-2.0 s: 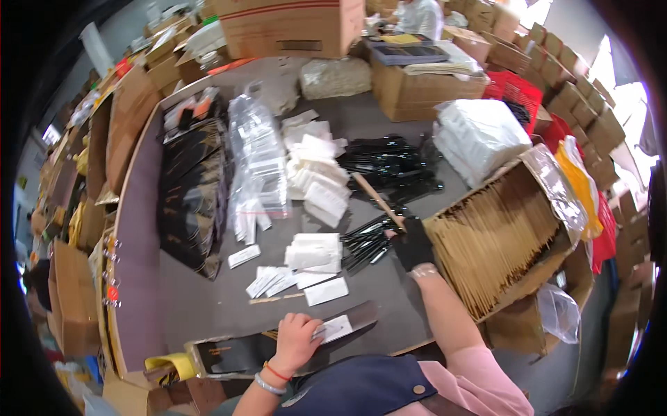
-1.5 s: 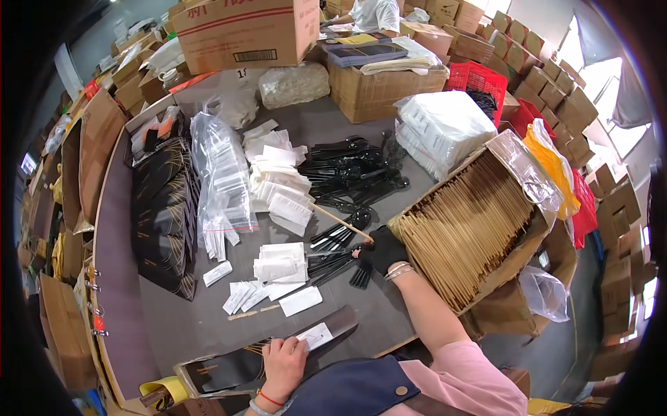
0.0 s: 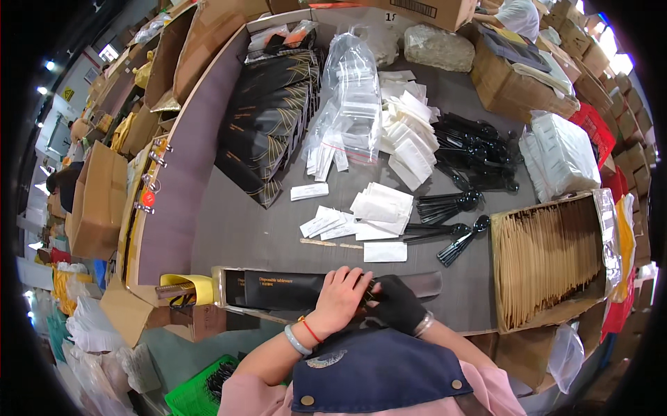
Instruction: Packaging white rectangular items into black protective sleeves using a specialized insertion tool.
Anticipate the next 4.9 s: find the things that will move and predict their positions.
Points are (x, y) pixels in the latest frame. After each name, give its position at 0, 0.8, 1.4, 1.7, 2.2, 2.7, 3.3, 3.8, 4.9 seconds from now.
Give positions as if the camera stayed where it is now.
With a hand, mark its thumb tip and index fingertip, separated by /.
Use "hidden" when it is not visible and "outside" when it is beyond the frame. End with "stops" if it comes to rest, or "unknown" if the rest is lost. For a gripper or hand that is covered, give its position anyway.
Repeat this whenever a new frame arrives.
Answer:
metal insertion tool: (417, 284) (397, 291) (366, 295) (395, 294) stops
black paper sleeve: (302, 291) (240, 219) stops
wooden chopsticks: hidden hidden hidden hidden hidden (549, 251) (442, 205) (441, 208) (378, 297)
white rectangular packet: hidden hidden hidden (314, 220) (330, 228) (377, 248) (389, 267) (370, 295) (362, 300)
left hand: (361, 307)/(370, 274) (345, 295)/(321, 266) (336, 268)/(323, 242) (308, 230)/(304, 225) (329, 242)/(326, 240) (368, 251)/(367, 246) (376, 279)/(375, 263) (355, 317)/(362, 302) (336, 319)/(337, 285)
right hand: (375, 304)/(380, 289) (407, 310)/(417, 279) (366, 307)/(370, 274) (494, 280)/(508, 271) (515, 285)/(522, 279) (525, 278)/(521, 276) (450, 234)/(461, 227) (450, 243)/(461, 232) (409, 301)/(404, 285)

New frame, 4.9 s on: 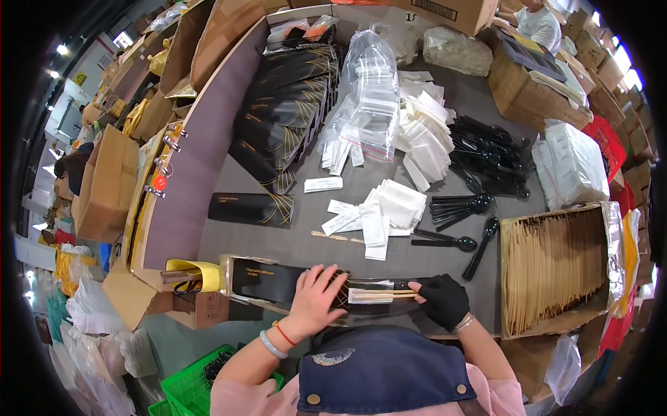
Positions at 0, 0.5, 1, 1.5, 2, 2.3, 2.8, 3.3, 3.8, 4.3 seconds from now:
metal insertion tool: (394, 288) (394, 288) (411, 276) (402, 288) stops
black paper sleeve: (283, 285) (307, 284) (274, 243) (251, 214) stops
wooden chopsticks: hidden hidden hidden hidden hidden hidden (558, 257) (444, 217) (438, 220) (392, 301)
white rectangular packet: hidden hidden hidden (340, 223) (350, 217) (346, 212) (375, 223) (384, 289) (390, 289) (384, 289)
left hand: (342, 313)/(346, 279) (364, 307)/(374, 275) (320, 270)/(329, 262) (352, 291)/(327, 257) (342, 235)/(335, 218) (337, 221)/(337, 217) (366, 229)/(366, 223) (369, 294)/(365, 290) (370, 292)/(374, 287) (359, 318)/(371, 298)
right hand: (416, 300)/(413, 284) (394, 297)/(396, 291) (418, 299)/(432, 273) (410, 309)/(423, 279) (425, 282)/(438, 258) (537, 292)/(547, 289) (542, 294)/(552, 288) (447, 254)/(445, 252) (463, 237)/(464, 228) (420, 289)/(422, 284)

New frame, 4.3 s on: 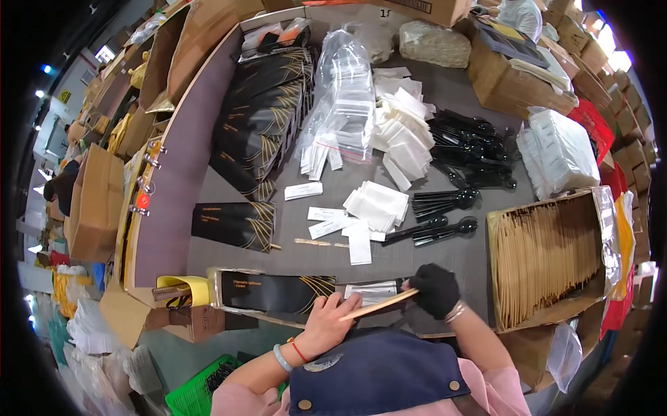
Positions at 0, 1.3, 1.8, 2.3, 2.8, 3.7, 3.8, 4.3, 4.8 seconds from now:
metal insertion tool: (396, 289) (373, 292) (388, 287) (383, 292) (343, 294) (390, 290) stops
black paper sleeve: (279, 292) (286, 296) (232, 240) stops
wooden chopsticks: hidden hidden hidden hidden hidden hidden (549, 243) (425, 224) (390, 299)
white rectangular packet: (327, 227) (327, 227) (327, 227) (327, 227) (327, 227) (366, 241) (364, 240) (377, 288) (369, 297)
left hand: (349, 322)/(359, 302) (343, 302)/(357, 290) (339, 294)/(317, 266) (342, 295)/(316, 264) (335, 280)/(320, 249) (349, 250)/(358, 235) (348, 248)/(353, 235) (360, 296)/(362, 282) (350, 308)/(356, 292)
right hand: (408, 290)/(409, 285) (382, 304)/(387, 278) (403, 306)/(412, 277) (400, 312)/(406, 281) (357, 308)/(361, 272) (546, 278)/(548, 277) (534, 268)/(533, 266) (451, 234)/(454, 230) (399, 295)/(395, 286)

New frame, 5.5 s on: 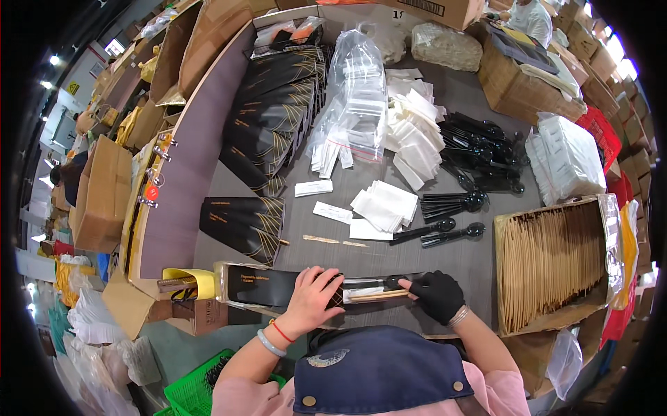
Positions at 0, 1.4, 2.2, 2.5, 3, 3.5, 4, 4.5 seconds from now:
black paper sleeve: (279, 288) (238, 235) stops
wooden chopsticks: hidden hidden hidden hidden (559, 253) (433, 226) (386, 284) (382, 290)
white rectangular packet: (332, 212) (332, 212) (337, 215) (370, 214) (378, 220) (386, 262) (376, 291) (360, 295)
left hand: (340, 311)/(343, 279) (346, 295)/(321, 261) (322, 225)/(322, 221) (361, 219)/(365, 209) (360, 231)/(361, 210) (366, 273)/(362, 260) (356, 321)/(366, 298) (341, 313)/(342, 283)
right hand: (409, 299)/(400, 284) (406, 310)/(413, 279) (533, 288)/(542, 284) (532, 289)/(536, 287) (527, 278)/(525, 276) (458, 240)/(460, 231) (413, 284)/(417, 279) (417, 293)/(407, 279)

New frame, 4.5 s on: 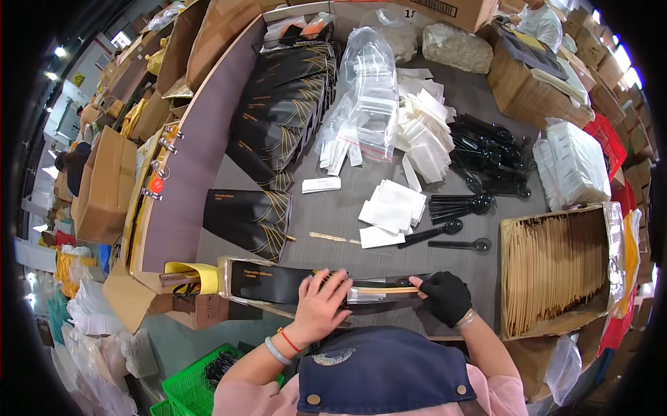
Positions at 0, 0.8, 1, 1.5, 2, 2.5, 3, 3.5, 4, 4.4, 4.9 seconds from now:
metal insertion tool: (394, 286) (386, 292) (412, 274) (397, 289) stops
black paper sleeve: (283, 285) (301, 288) (277, 243) (242, 229) stops
wooden chopsticks: hidden hidden hidden hidden hidden hidden hidden (514, 264) (437, 245) (375, 296) (392, 290)
white rectangular packet: (321, 184) (321, 184) (321, 184) (321, 184) (321, 184) (345, 211) (371, 221) (403, 233) (390, 291) (379, 295) (371, 294)
black plastic spoon: (465, 245) (465, 245) (465, 245) (465, 245) (465, 245) (465, 245) (465, 245) (465, 245) (420, 266) (380, 282) (377, 282)
left hand: (346, 312)/(348, 282) (358, 301)/(372, 289) (315, 266)/(327, 256) (350, 288)/(324, 256) (338, 211)/(329, 191) (335, 217)/(333, 215) (382, 222)/(385, 212) (390, 244)/(385, 236) (366, 313)/(374, 297) (353, 314)/(363, 297) (354, 308)/(355, 274)
right hand: (422, 295)/(413, 280) (391, 305)/(397, 279) (416, 299)/(429, 271) (405, 309)/(414, 280) (450, 271)/(462, 250) (540, 290)/(545, 285) (542, 288)/(551, 283) (484, 277)/(484, 273) (464, 254)/(466, 251) (405, 295)/(402, 281) (401, 297)/(395, 283)

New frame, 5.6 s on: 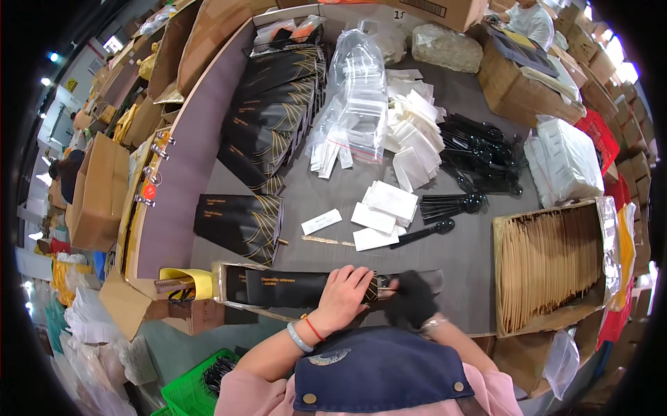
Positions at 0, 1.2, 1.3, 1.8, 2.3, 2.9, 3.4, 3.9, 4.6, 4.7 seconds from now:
metal insertion tool: (425, 281) (396, 286) (392, 290) stops
black paper sleeve: (304, 289) (235, 235) stops
black paper sleeve: hidden (278, 287) (278, 287) (278, 287) (278, 287) (278, 287) (278, 287) (277, 287) (299, 286) (300, 284)
wooden chopsticks: hidden hidden hidden hidden hidden (411, 212) (384, 273) (384, 293) hidden hidden
white rectangular packet: (321, 222) (321, 222) (321, 222) (325, 220) (373, 237) (385, 262) (379, 294) (363, 296) hidden hidden
black plastic spoon: hidden (426, 231) (426, 231) (426, 231) (426, 231) (419, 237) (384, 279) (376, 282) hidden hidden
left hand: (363, 307)/(371, 274) (345, 291)/(319, 261) (345, 292)/(319, 261) (321, 233)/(313, 218) (367, 245)/(363, 234) (374, 272)/(371, 260) (357, 318)/(368, 298) (340, 311)/(341, 280) (361, 303)/(368, 270) (365, 296)/(374, 269)
right hand: (386, 295)/(392, 290) (401, 306)/(411, 275) (398, 308)/(407, 277) (439, 274)/(449, 255) (531, 290)/(538, 284) (436, 236)/(437, 221) (414, 279)/(420, 274) (416, 295)/(407, 281) (377, 298)/(382, 287) (371, 301)/(380, 281)

